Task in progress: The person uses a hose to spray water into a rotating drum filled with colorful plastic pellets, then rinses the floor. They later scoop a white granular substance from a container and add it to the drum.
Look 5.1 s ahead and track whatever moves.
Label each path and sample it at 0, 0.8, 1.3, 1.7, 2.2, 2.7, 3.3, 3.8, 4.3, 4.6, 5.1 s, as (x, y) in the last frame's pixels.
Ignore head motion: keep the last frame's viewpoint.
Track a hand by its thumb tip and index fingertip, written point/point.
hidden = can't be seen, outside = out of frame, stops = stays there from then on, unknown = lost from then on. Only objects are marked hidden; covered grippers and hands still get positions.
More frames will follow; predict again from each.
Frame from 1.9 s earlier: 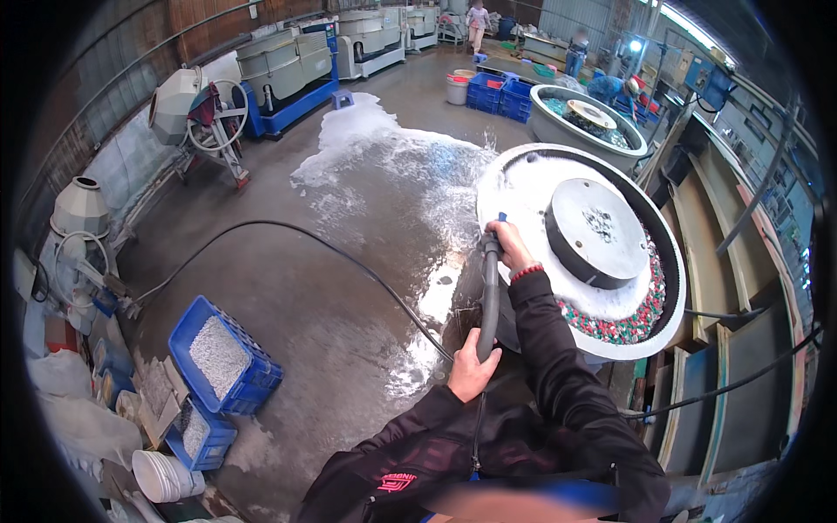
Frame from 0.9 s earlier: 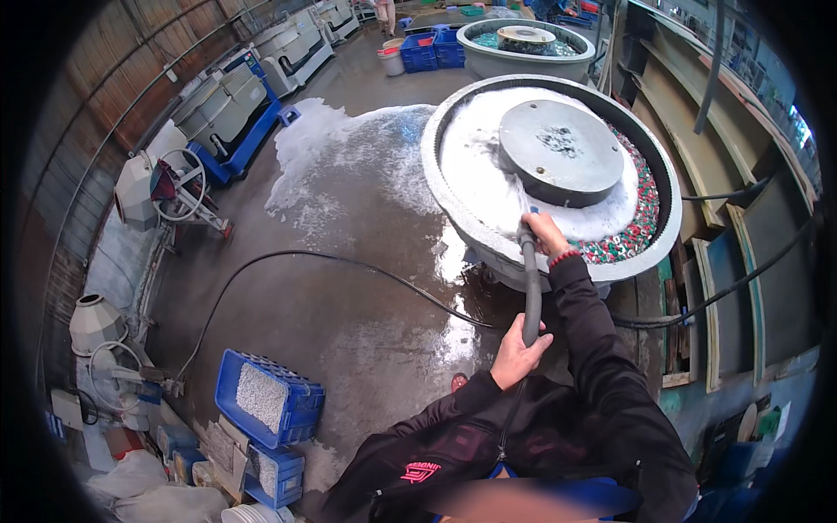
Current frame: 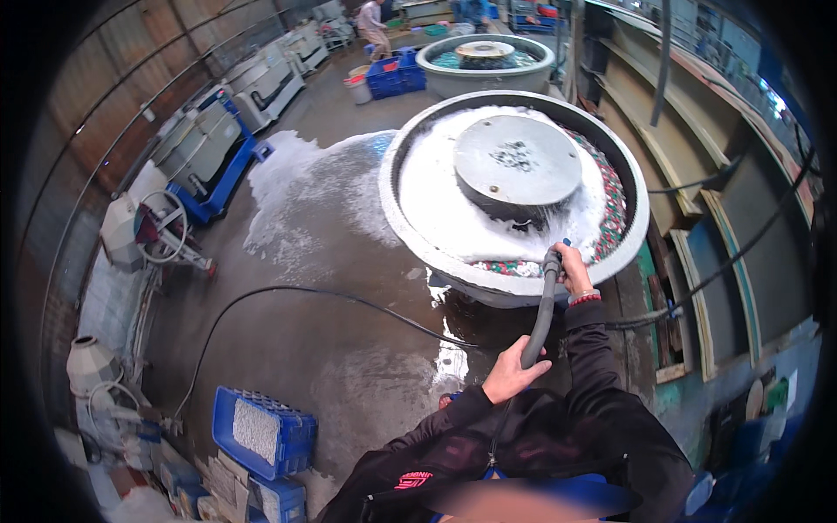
gray water hose with blue valve: (545, 311) (506, 304) (522, 306) (534, 314) (527, 303) (480, 290) (417, 269) (422, 274) (469, 280) (478, 275) (490, 281)
left hand: (547, 363)/(539, 353) (515, 354)/(506, 344) (527, 358)/(521, 348) (529, 363)/(524, 352) (543, 355)/(535, 347) (498, 340)/(488, 333) (404, 305)/(401, 299) (400, 309)/(399, 301) (453, 324)/(450, 317) (476, 327)/(471, 317) (478, 310)/(478, 309)
right hand: (553, 247)/(550, 254) (503, 242)/(502, 250) (523, 228)/(520, 238) (549, 248)/(547, 254) (517, 223)/(517, 224) (459, 217)/(461, 219) (424, 215)/(427, 222) (445, 221)/(446, 231) (502, 212)/(500, 221) (491, 206)/(489, 215) (518, 214)/(520, 203)

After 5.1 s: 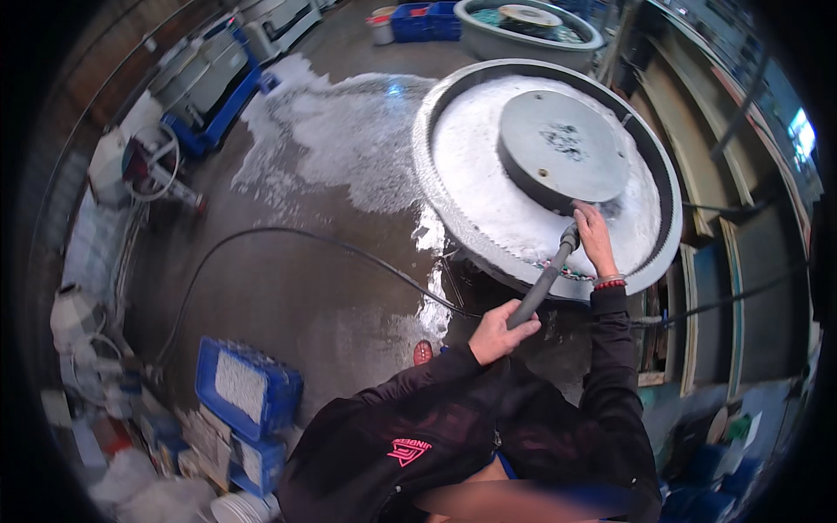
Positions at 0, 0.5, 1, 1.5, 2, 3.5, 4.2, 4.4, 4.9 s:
gray water hose with blue valve: (541, 286) (403, 240) (388, 258) (389, 270) (317, 359) (78, 397) (286, 290) (342, 318) (336, 341)
left hand: (537, 326)/(533, 321) (415, 289)/(391, 253) (374, 306)/(373, 275) (370, 319)/(366, 289) (291, 323)/(288, 325) unknown
right hand: (576, 215)/(577, 202) (402, 170)/(396, 145) (429, 191)/(418, 173) (405, 185)/(417, 178) (516, 370)/(523, 361) (433, 382)/(432, 378) (500, 429)/(495, 432) (482, 450)/(477, 453) (500, 372)/(499, 369)

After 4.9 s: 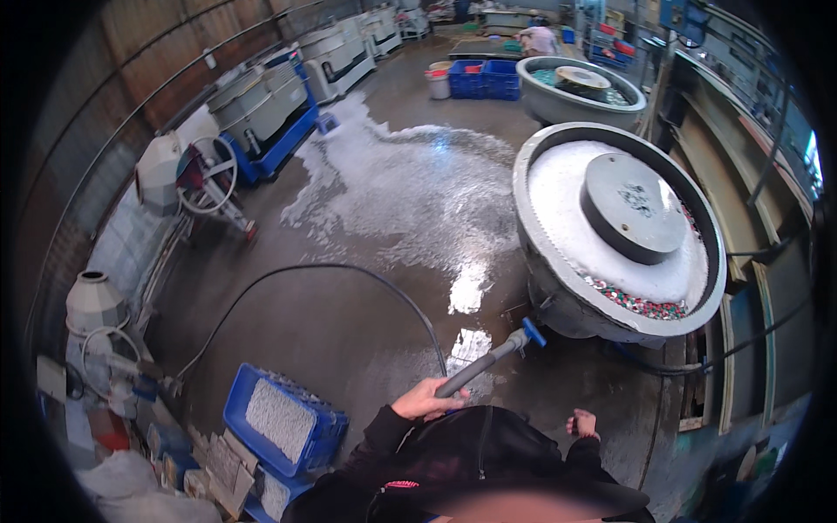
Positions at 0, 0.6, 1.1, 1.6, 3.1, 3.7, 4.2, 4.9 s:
gray water hose with blue valve: (471, 371) (474, 358) (460, 340) (454, 332) (467, 331) (464, 341) (465, 348) (457, 347)
left hand: (461, 405)/(465, 396) (468, 392)/(470, 383) (461, 373)/(461, 364) (454, 366)/(454, 357) (459, 368)/(458, 362) (462, 378)/(461, 370) (463, 384)/(463, 373) (454, 384)/(456, 372)
right hand: (577, 412)/(574, 410) (556, 452)/(555, 447) (561, 454)/(557, 452) (538, 423)/(534, 419) (542, 445)/(538, 440) (542, 453)/(538, 448) (539, 445)/(539, 444) (544, 438)/(539, 433)

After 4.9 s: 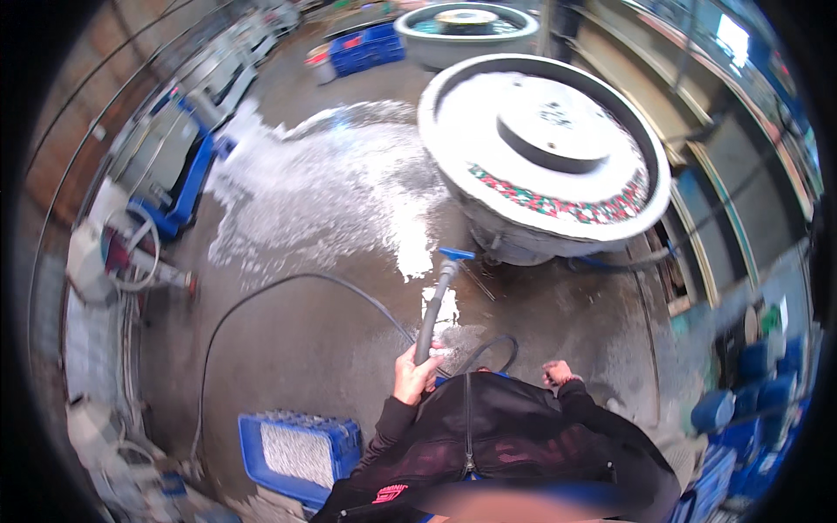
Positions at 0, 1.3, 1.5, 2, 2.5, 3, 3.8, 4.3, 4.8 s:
gray water hose with blue valve: (429, 322) (439, 324) (442, 328) (436, 323) (438, 325) (458, 330) (425, 316) (412, 306) (394, 307)
left hand: (442, 359)/(439, 346) (448, 364)/(447, 351) (451, 366)/(449, 350) (450, 360)/(447, 349) (454, 360)/(450, 348) (476, 361)/(452, 335) (442, 344)/(435, 329) (427, 340)/(422, 326) (409, 336)/(405, 323)
right hand: (548, 370)/(541, 366) (549, 387)/(543, 383) (550, 389)/(543, 385) (550, 377)/(545, 374) (552, 364)/(547, 364) (559, 358)/(556, 360) (543, 359)/(541, 358) stops

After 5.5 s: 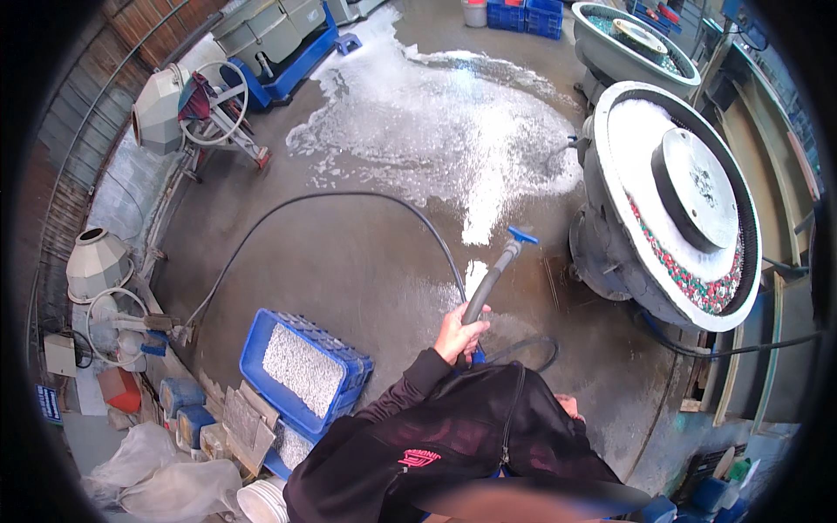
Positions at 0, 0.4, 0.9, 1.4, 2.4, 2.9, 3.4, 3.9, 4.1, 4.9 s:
gray water hose with blue valve: (483, 289) (498, 285) (561, 306) (573, 319) (516, 295) (489, 289) (500, 281) (547, 296) (556, 303) (575, 317)
left hand: (487, 327)/(487, 311) (504, 322)/(503, 309) (563, 344)/(561, 332) (576, 355)/(573, 343) (524, 327)/(521, 316) (496, 324)/(493, 312) (508, 320)/(504, 309) (552, 333)/(550, 323) (561, 338)/(558, 329) (576, 354)/(575, 343)
right hand: (554, 397)/(552, 396) (567, 397)/(564, 393) (591, 407)/(588, 405) (592, 401)/(590, 398) (577, 401)/(574, 397) (562, 399)/(559, 395) (566, 398)/(563, 393) (581, 422)/(577, 414) (586, 420)/(582, 413) (600, 410)/(596, 405)

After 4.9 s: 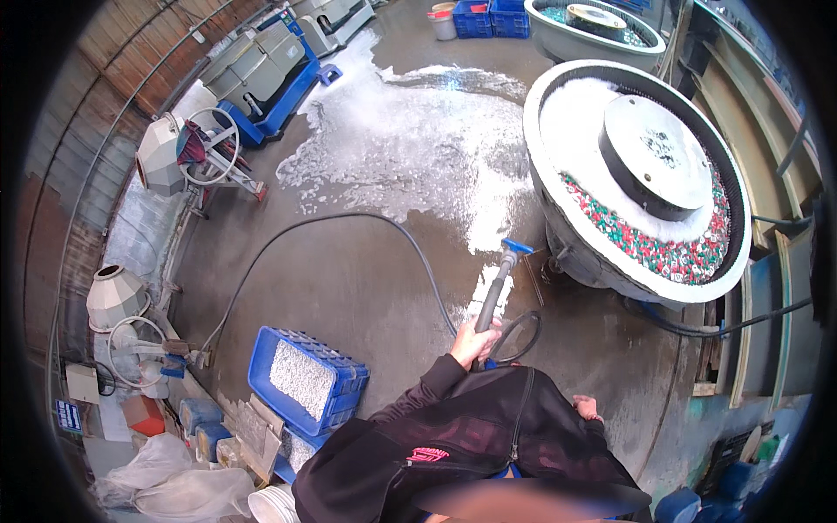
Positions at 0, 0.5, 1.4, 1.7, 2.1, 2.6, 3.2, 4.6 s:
gray water hose with blue valve: (492, 298) (489, 299) (489, 294) (488, 292) (514, 305) (534, 322) (557, 333) (556, 302)
left hand: (497, 335)/(497, 325) (494, 335)/(494, 325) (491, 331)/(491, 320) (491, 328)/(490, 317) (497, 352)/(502, 338) (512, 368)/(519, 350) (528, 373)/(538, 358) (522, 354)/(515, 355)
right hand: (577, 401)/(573, 395) (571, 397)/(567, 394) (569, 406)/(565, 401) (576, 400)/(576, 394) (588, 284)/(600, 261) (572, 284)/(585, 257) (611, 277)/(623, 267) (628, 252)/(657, 234)

